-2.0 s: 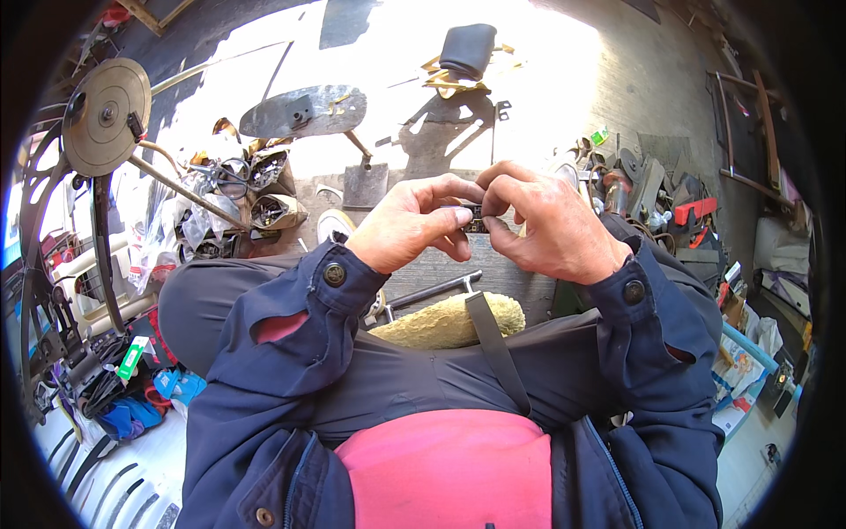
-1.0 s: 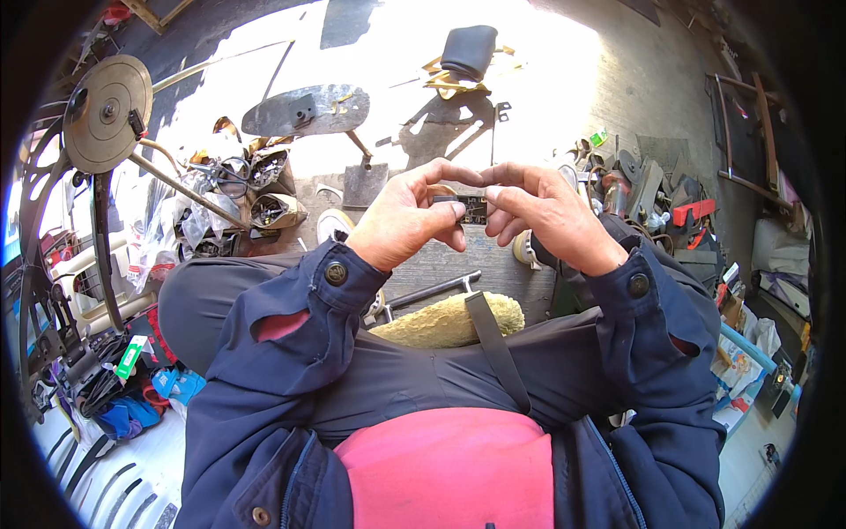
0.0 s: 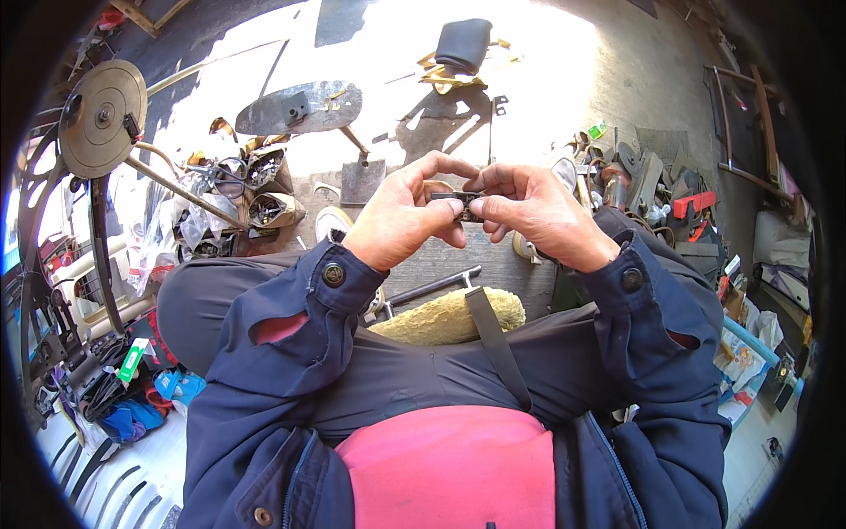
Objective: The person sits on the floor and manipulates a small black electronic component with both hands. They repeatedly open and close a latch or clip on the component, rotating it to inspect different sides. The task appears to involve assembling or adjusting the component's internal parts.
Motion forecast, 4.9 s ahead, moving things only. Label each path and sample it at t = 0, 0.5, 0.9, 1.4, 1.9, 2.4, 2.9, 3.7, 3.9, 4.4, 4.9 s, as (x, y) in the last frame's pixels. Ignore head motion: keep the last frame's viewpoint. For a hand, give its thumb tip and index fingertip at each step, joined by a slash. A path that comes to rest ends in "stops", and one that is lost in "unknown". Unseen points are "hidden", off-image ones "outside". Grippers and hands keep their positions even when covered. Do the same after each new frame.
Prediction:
right hand: (474, 204)/(467, 193) (477, 196)/(469, 185) (477, 199)/(467, 186) (490, 190)/(466, 180) (482, 195)/(465, 180) (479, 193)/(467, 188) (477, 203)/(464, 194) stops

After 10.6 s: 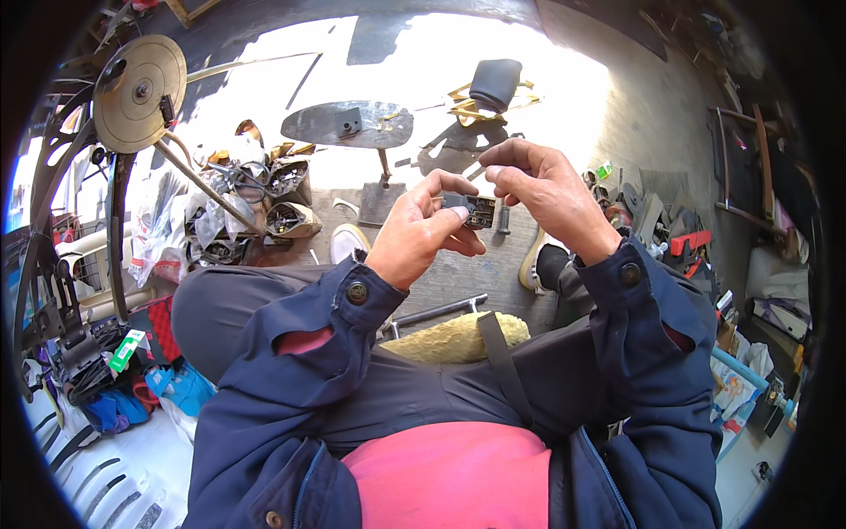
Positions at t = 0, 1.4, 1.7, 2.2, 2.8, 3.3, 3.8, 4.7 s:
right hand: (493, 170)/(483, 165) (501, 201)/(482, 195) (497, 209)/(482, 197) (490, 207)/(479, 201) (497, 194)/(482, 194) (490, 206)/(479, 201) (493, 203)/(478, 200) (411, 110)/(419, 99)

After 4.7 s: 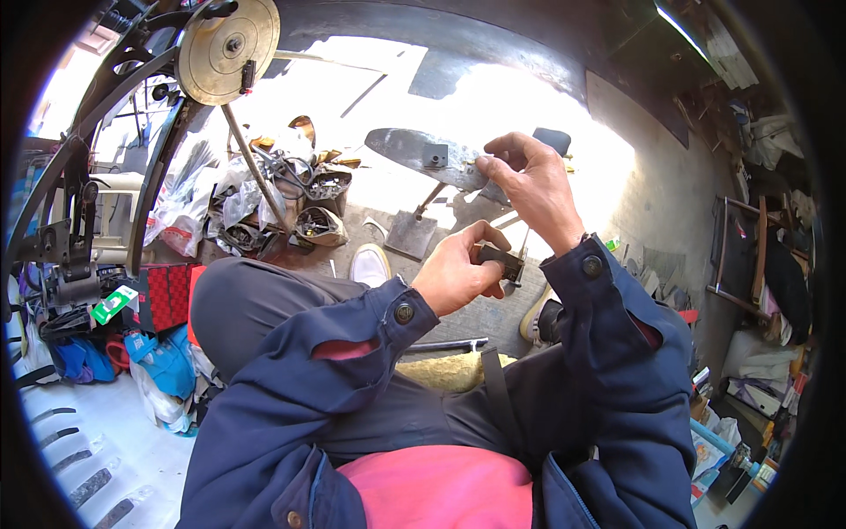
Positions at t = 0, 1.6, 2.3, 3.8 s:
left hand: (501, 270)/(506, 249) (491, 262)/(496, 244) (508, 257)/(509, 241) (519, 261)/(520, 243)
right hand: (483, 158)/(489, 150) (506, 167)/(502, 172) (557, 239)/(547, 236) (536, 265)/(536, 259)

